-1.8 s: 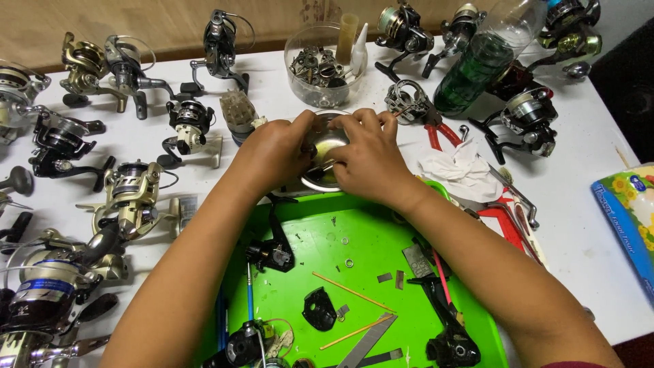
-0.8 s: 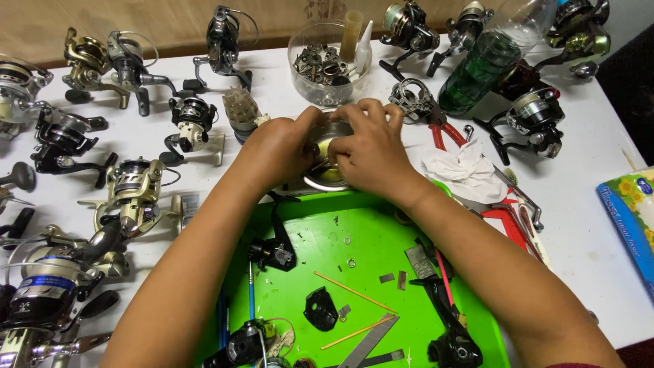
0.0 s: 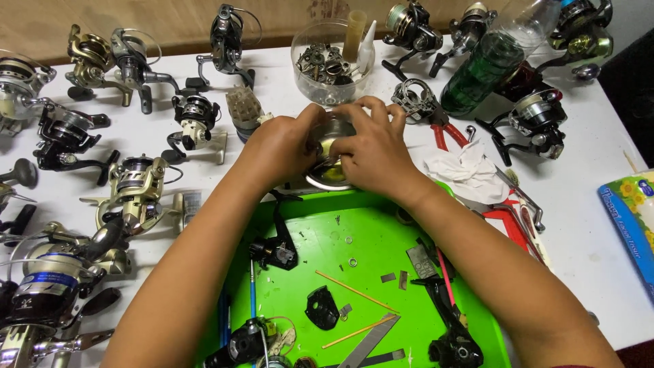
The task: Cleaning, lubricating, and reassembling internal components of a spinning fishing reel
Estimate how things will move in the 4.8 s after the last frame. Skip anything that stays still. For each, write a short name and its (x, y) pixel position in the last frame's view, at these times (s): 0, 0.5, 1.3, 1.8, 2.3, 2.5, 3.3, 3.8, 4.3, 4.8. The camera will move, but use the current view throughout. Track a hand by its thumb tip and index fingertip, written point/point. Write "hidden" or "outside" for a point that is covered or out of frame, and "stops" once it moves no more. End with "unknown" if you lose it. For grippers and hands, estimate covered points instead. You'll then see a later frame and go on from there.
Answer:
small round metal gear: hidden hidden (318, 150) (319, 150) (318, 148) (318, 147) (318, 146) (321, 136) (330, 134) (337, 137)
left hand: (310, 153)/(317, 120) (310, 153)/(317, 120) (308, 154)/(315, 122) (309, 155)/(318, 122) (310, 154)/(317, 120) (309, 154)/(317, 121) (307, 152)/(316, 122) (312, 141)/(320, 111) (324, 137)/(332, 118) (327, 139)/(338, 129)
right hand: (347, 153)/(338, 162) (348, 151)/(341, 157) (346, 152)/(335, 165) (347, 151)/(339, 165) (344, 157)/(339, 168) (353, 146)/(332, 148) (359, 143)/(330, 148) (345, 141)/(335, 132) (339, 139)/(342, 130) (341, 139)/(349, 134)

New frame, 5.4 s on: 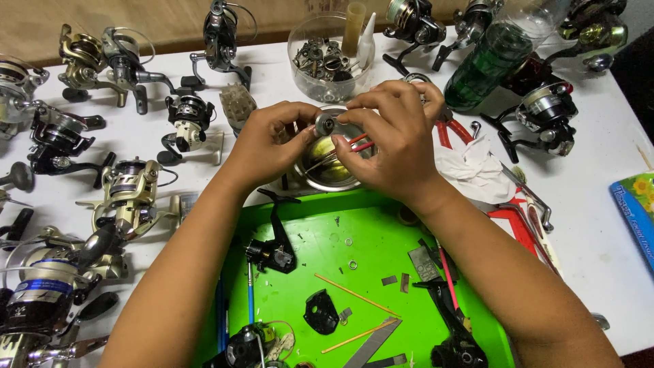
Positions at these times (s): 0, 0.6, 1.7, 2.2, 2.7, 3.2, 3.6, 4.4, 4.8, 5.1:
small round metal gear: (326, 124) (328, 130) (328, 131) (330, 133) stops
left hand: (314, 128)/(325, 119) (318, 133)/(326, 127) (318, 133)/(326, 127) (320, 136)/(329, 129) (324, 143)/(330, 131) (322, 141)/(334, 131) (323, 142)/(333, 129) (323, 141)/(325, 134) stops

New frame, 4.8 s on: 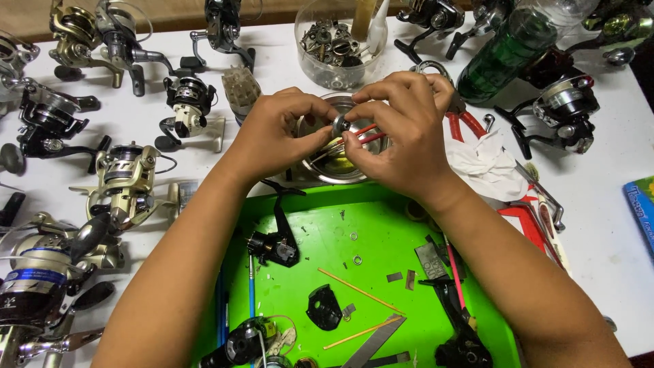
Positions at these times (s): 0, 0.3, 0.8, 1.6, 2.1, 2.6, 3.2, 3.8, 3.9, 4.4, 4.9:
small round metal gear: (340, 125) (341, 125) (338, 123) (339, 124) (340, 124) (340, 123) (343, 126) (341, 126) (341, 126) (339, 121) (327, 112)
left hand: (332, 131)/(334, 123) (332, 130)/(335, 122) (330, 128)/(332, 120) (331, 128)/(335, 119) (333, 127)/(336, 118) (332, 128)/(335, 120) (333, 133)/(336, 124) (335, 132)/(335, 121) (333, 131)/(335, 120) (333, 125)/(331, 117) (318, 114)/(326, 103)
right hand: (344, 128)/(349, 121) (345, 128)/(350, 121) (342, 125)/(346, 119) (348, 123)/(351, 122) (350, 125)/(353, 117) (345, 127)/(348, 119) (349, 130)/(351, 121) (349, 130)/(348, 121) (347, 130)/(348, 121) (345, 129)/(349, 120) (370, 128)/(374, 123)

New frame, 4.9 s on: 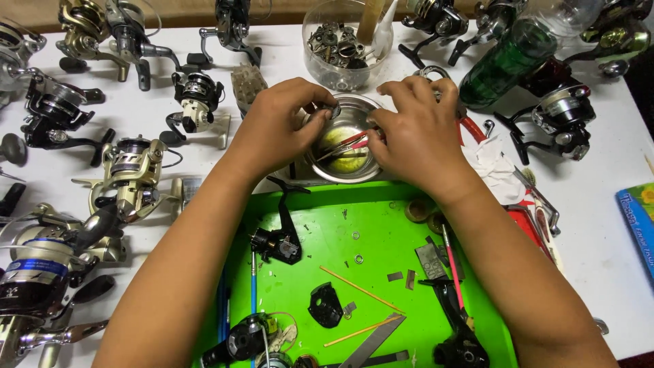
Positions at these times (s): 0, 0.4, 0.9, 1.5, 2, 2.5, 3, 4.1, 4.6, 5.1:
red-orange paintbrush: (357, 137) (355, 131) (365, 133) (359, 107) (357, 81) (411, 57) (439, 57) (415, 87) (404, 87) (400, 81)
right hand: (374, 129)/(378, 125) (378, 128)/(382, 128) (396, 131)/(387, 129) (374, 99)/(351, 59) (347, 104)/(344, 101) (372, 82)/(378, 77) (381, 77)/(389, 78) (366, 96)/(375, 91) (366, 93)/(377, 95) (362, 93)/(372, 93)

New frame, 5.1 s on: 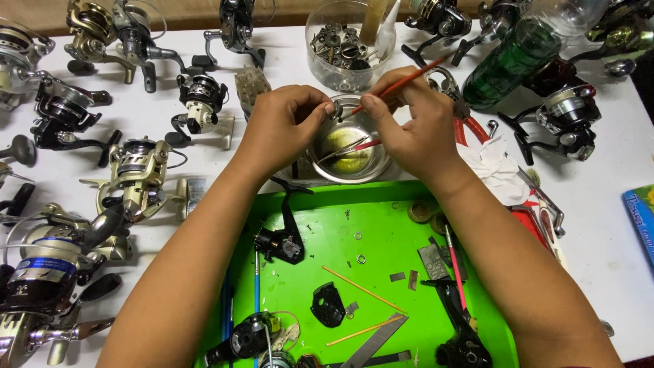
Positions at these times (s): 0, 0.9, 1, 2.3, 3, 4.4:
red-orange paintbrush: (399, 86) (397, 78) (409, 76) (406, 93) (412, 93) (416, 98)
left hand: (325, 104)/(330, 102) (328, 109)/(330, 109) (329, 109)/(329, 110) (325, 101)/(327, 100) (328, 107)/(328, 110) (328, 96)/(317, 112)

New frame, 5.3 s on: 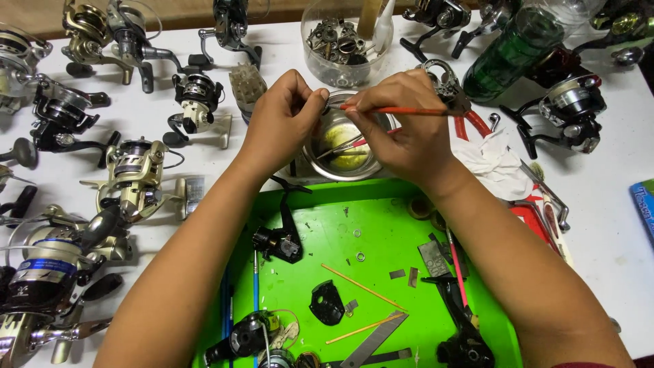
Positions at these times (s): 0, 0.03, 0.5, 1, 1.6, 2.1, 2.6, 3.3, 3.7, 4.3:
small round metal gear: hidden hidden hidden hidden (330, 108) (329, 110) (328, 108) (326, 107) (326, 103) (324, 97)
red-orange paintbrush: (395, 110) (395, 113) (385, 127) (390, 116) (412, 79) (410, 89) (387, 118) (395, 102) (387, 120) (437, 87)
left hand: (323, 93)/(307, 109) (323, 92)/(306, 109) (325, 91)/(305, 110) (325, 90)/(307, 108) (328, 97)/(314, 110) (328, 99)/(314, 110) (327, 95)/(311, 110) (326, 94)/(309, 109) (322, 89)/(309, 107) (318, 84)/(324, 88)
right hand: (346, 107)/(360, 107) (345, 108)/(358, 109) (338, 121)/(344, 122) (341, 109)/(353, 112) (363, 90)/(375, 89) (363, 95)/(373, 95) (338, 117)/(351, 114) (354, 99)/(367, 101) (339, 115)/(354, 116) (384, 85)/(399, 85)

